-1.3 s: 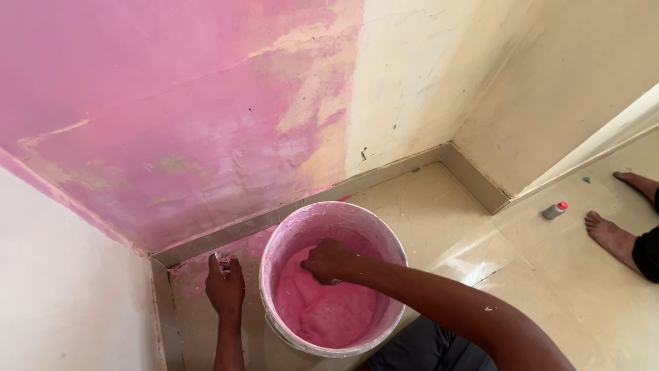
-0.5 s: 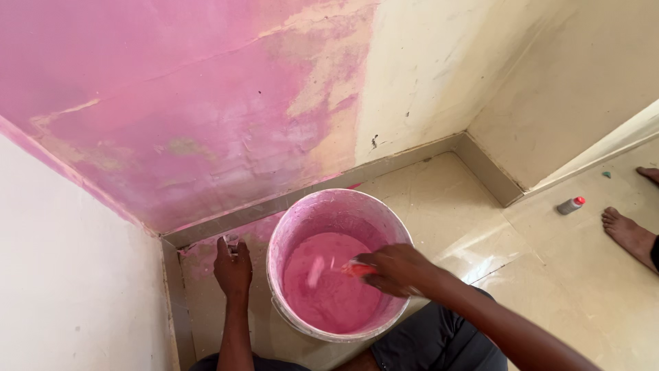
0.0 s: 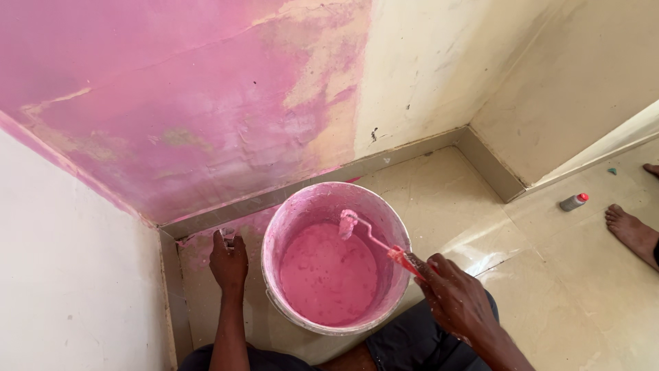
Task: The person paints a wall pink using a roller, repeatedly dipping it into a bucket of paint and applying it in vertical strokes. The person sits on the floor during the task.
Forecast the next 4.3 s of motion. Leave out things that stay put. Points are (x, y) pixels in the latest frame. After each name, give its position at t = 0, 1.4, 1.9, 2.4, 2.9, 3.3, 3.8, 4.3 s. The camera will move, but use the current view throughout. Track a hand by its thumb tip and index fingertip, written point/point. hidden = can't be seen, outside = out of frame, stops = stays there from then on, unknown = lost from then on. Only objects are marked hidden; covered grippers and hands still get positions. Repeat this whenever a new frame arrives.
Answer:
small paint roller with red handle: (381, 245) (382, 240) (381, 239) (383, 240) (380, 242) (378, 243) (393, 225) (355, 222)
right hand: (420, 282)/(417, 263) (419, 277)/(413, 253) (417, 276)/(412, 253) (418, 276)/(413, 254) (417, 278)/(411, 254) (415, 281)/(411, 258) (429, 258)/(414, 228) (377, 237)/(363, 219)

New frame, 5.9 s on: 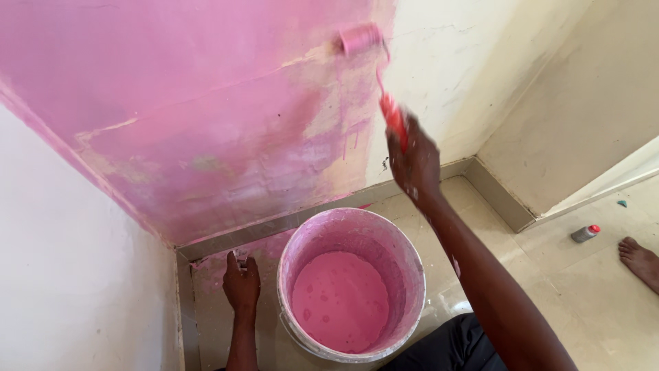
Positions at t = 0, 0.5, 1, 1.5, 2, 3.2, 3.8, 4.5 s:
small paint roller with red handle: (381, 85) (369, 188) (371, 148) outside (370, 133) (368, 190) (352, 183) (392, 64)
right hand: (390, 129)/(404, 111) (375, 193)/(387, 207) (391, 152)/(386, 148) outside (374, 168)/(389, 151) (380, 194)/(385, 189) (361, 167)/(362, 163) (410, 22)/(423, 21)

